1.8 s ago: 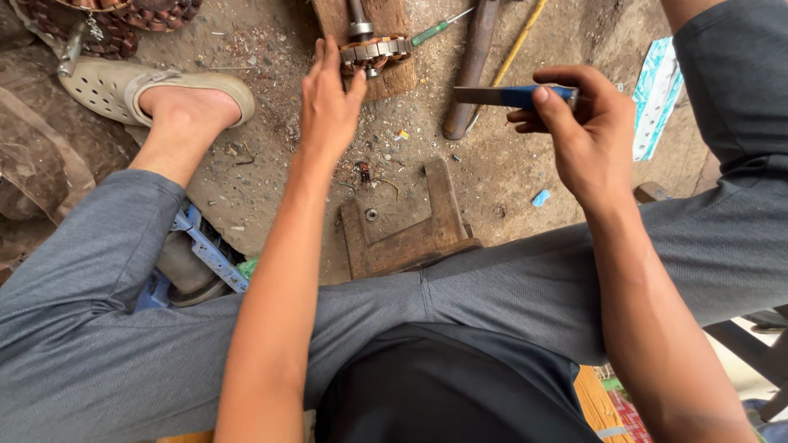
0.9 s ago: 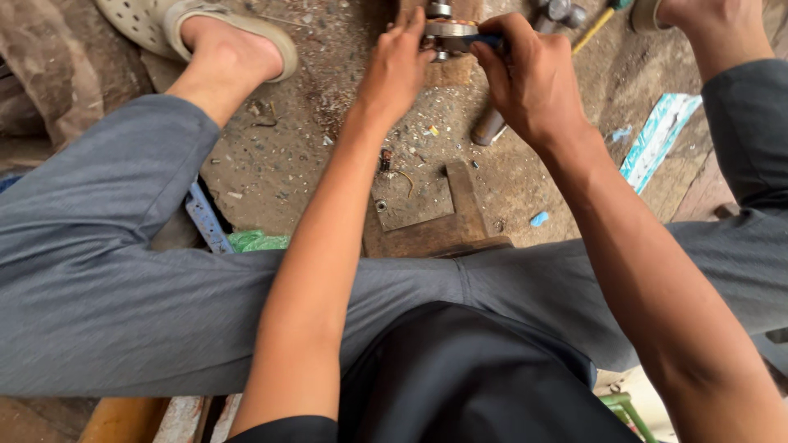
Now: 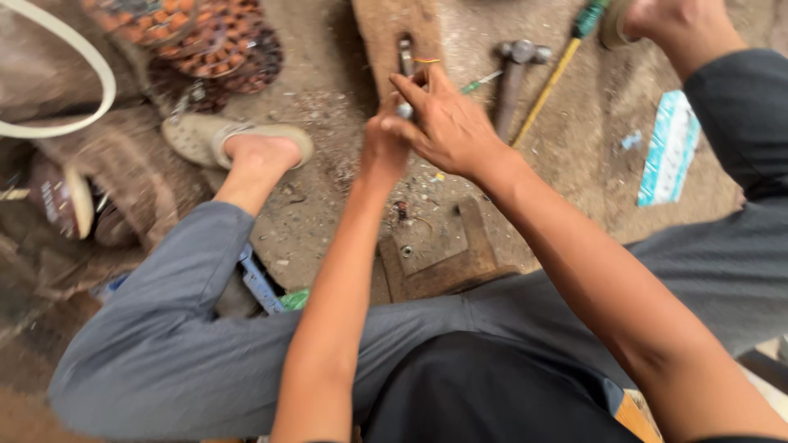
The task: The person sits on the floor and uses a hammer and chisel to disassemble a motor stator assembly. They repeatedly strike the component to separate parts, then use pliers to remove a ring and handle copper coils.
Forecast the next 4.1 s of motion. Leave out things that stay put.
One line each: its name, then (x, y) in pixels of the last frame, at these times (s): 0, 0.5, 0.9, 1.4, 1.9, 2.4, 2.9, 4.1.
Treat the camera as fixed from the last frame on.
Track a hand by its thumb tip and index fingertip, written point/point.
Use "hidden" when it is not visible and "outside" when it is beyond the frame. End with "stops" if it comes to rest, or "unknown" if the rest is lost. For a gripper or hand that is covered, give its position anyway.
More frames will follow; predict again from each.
blue-handled chisel: (404, 111) (402, 143) (414, 130) (428, 124) (434, 122) (433, 114) (436, 110) (433, 98)
ball-peen hammer: (512, 89) (504, 110) (540, 77) (485, 169) (493, 164) (497, 166) (507, 139) (470, 132)
left hand: (418, 99)/(410, 72) (419, 135)/(410, 98) (428, 126)/(416, 88) (437, 128)/(422, 77) (450, 124)/(426, 69) (445, 119)/(416, 66) (446, 123)/(419, 73) (440, 101)/(418, 77)
right hand: (396, 116)/(404, 77) (472, 139)/(504, 145) (520, 91)/(531, 125) (527, 240)/(542, 211) (544, 224)/(564, 201) (545, 222)/(570, 200) (553, 212)/(576, 193) (530, 194)/(557, 170)

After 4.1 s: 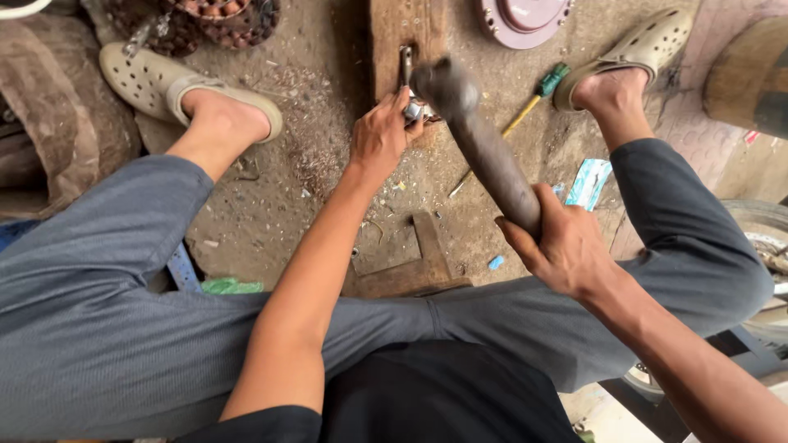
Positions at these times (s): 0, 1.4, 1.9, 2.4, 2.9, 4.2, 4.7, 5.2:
blue-handled chisel: (412, 112) (403, 105) (446, 107) (435, 123) (430, 107) (511, 143) (451, 130) (463, 110)
ball-peen hammer: (486, 154) (459, 148) stops
steel stator with shaft and dark copper coils: (421, 111) (404, 113) (411, 113) (413, 112) (408, 115) (410, 109) (412, 105) (423, 104)
left hand: (418, 117)/(403, 89) (388, 111)/(393, 97) (394, 113)/(400, 99) (393, 113)/(399, 100) (395, 113)/(399, 98) (396, 122)/(389, 92) (396, 112)/(387, 78) (406, 110)/(399, 96)
right hand: (500, 221)/(523, 205) (398, 112)/(407, 100) (452, 109)/(457, 93) (440, 128)/(446, 111) (425, 104)/(432, 97) (516, 135)/(512, 126) (451, 138)/(447, 125) (464, 115)/(457, 104)

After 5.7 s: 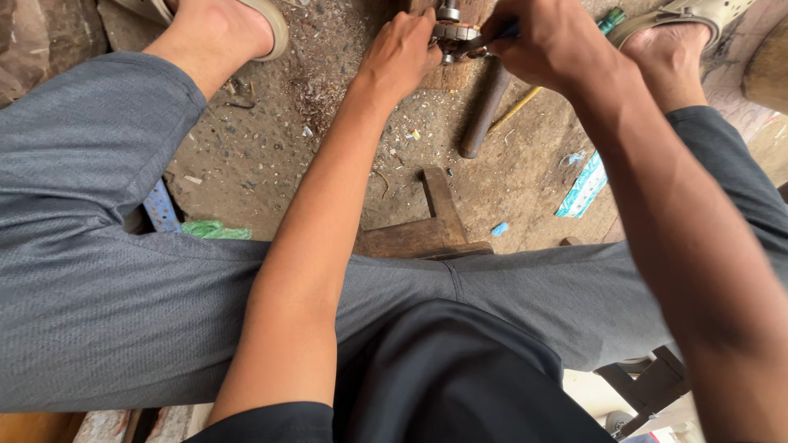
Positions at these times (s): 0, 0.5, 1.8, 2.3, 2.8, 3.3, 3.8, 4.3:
blue-handled chisel: (492, 43) (485, 57) hidden hidden (414, 76) (421, 75) (423, 50) outside
ball-peen hammer: (490, 94) (490, 94) (490, 94) (504, 88) (518, 84) (531, 79) (473, 138) (522, 81)
steel stator with shaft and dark copper coils: (453, 34) (456, 37) hidden (431, 62) (458, 43) stops
right hand: (499, 44)/(485, 37) (517, 64)/(499, 77) unknown

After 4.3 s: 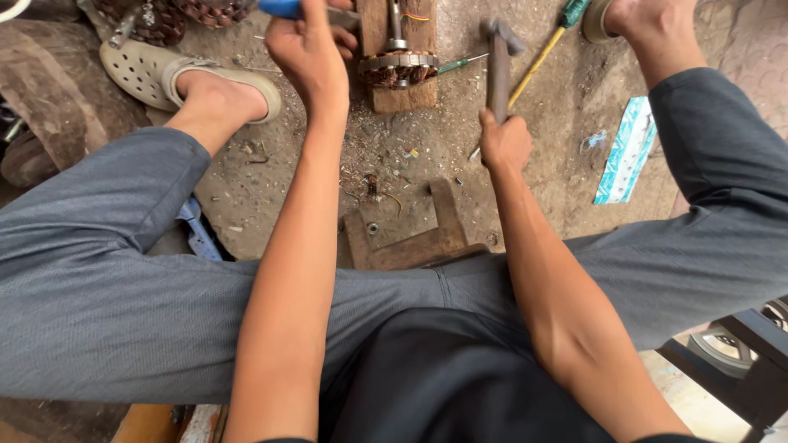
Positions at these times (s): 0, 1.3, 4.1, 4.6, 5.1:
blue-handled chisel: (302, 10) (421, 108) hidden hidden (379, 110)
ball-peen hammer: (497, 80) (460, 167) (460, 167) (460, 167) (466, 151)
left hand: outside/(337, 3) (345, 85)/(348, 34) unknown
right hand: (476, 104)/(492, 122) (418, 120)/(427, 98) unknown

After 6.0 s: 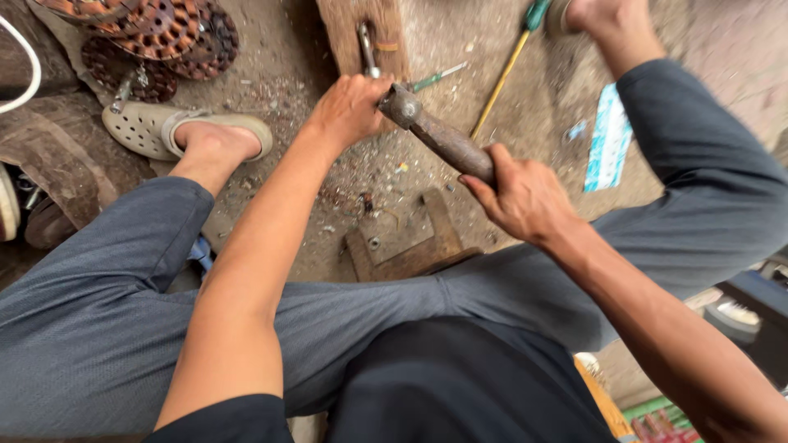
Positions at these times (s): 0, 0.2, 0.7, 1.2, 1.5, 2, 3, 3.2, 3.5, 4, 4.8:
blue-handled chisel: (386, 100) (391, 93) (395, 94) (395, 96) hidden hidden (336, 28) (322, 73) (304, 128) (357, 109) (369, 82)
ball-peen hammer: (446, 138) (476, 128) (470, 101) (462, 108) (450, 112) (450, 116) (514, 115) (510, 118) (509, 101) (492, 118) (489, 114)
left hand: (374, 104)/(387, 83) (389, 100)/(393, 93) (388, 103)/(396, 87) (391, 106)/(391, 103) (397, 103)/(397, 94) (396, 105)/(399, 93) (363, 40)/(355, 42) (281, 14)/(284, 30) (302, 102)/(302, 102) (368, 98)/(362, 87) (380, 83)/(373, 67)
right hand: (474, 182)/(495, 161) (481, 172)/(503, 150) (481, 161)/(500, 141) (475, 161)/(499, 138) (484, 157)/(501, 136) (491, 160)/(508, 133) (501, 110)/(504, 139) (492, 113)/(505, 139) (496, 121)/(522, 117) (483, 137)/(508, 123) (477, 135)/(501, 120)

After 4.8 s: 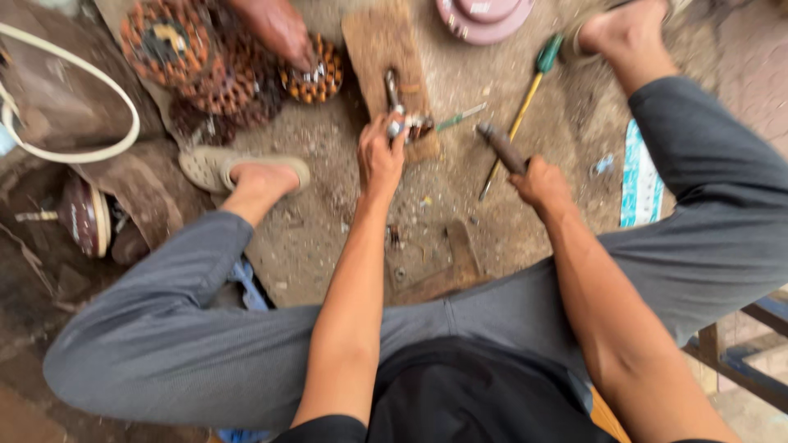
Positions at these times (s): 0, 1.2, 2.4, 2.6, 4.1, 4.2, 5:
blue-handled chisel: (395, 127) (557, 140) (545, 141) (542, 139) (526, 154) (533, 145) (496, 152)
ball-peen hammer: (505, 150) (503, 126) stops
stator with shaft and bright orange coils: (311, 71) (311, 71) (284, 156) (323, 147) (356, 186) stops
left hand: (405, 127)/(399, 114) (296, 94)/(272, 61) (233, 180)/(244, 183) (274, 167)/(277, 173) (372, 138)/(379, 116) (374, 135)/(380, 119) (381, 136)/(379, 111)
right hand: (497, 170)/(522, 156) (570, 147)/(579, 145) (552, 144)/(564, 134) (549, 139)/(557, 129) (530, 158)/(533, 153) (544, 154)/(544, 147) (504, 165)/(504, 147)

